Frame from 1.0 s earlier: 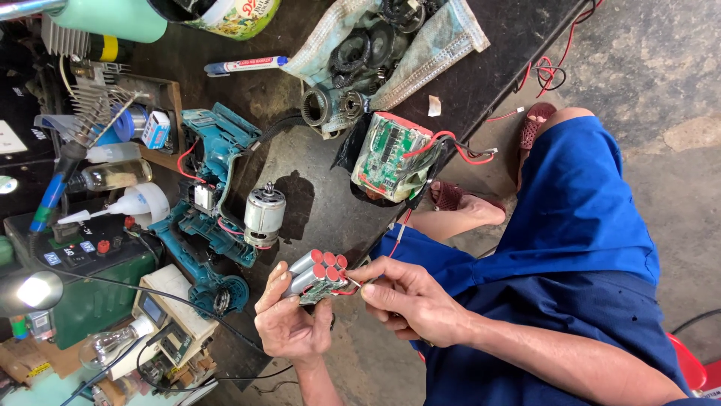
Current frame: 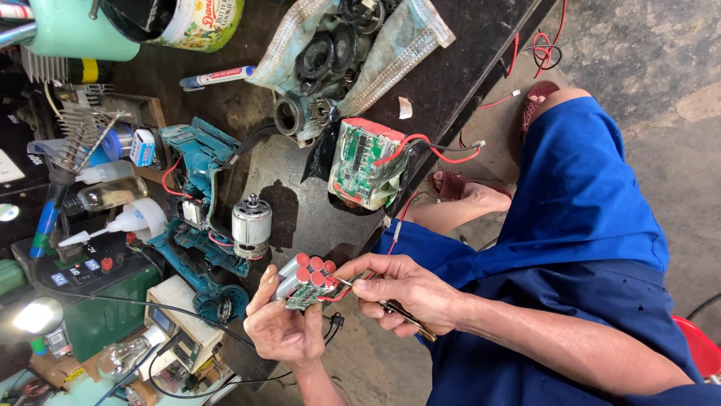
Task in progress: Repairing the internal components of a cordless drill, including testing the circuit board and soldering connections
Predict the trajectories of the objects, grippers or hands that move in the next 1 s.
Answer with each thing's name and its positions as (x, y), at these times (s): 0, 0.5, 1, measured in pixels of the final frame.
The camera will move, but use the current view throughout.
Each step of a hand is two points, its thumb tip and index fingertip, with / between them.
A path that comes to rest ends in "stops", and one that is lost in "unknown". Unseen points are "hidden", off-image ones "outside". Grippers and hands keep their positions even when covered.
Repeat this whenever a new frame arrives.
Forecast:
battery pack of grey cells with red caps and circuit board: (305, 282) (303, 281) (289, 291)
left hand: (313, 309)/(280, 307) (310, 308)/(279, 304) (299, 317)/(271, 310)
right hand: (354, 286)/(334, 281) (360, 299)/(330, 283) (375, 299)/(355, 285)

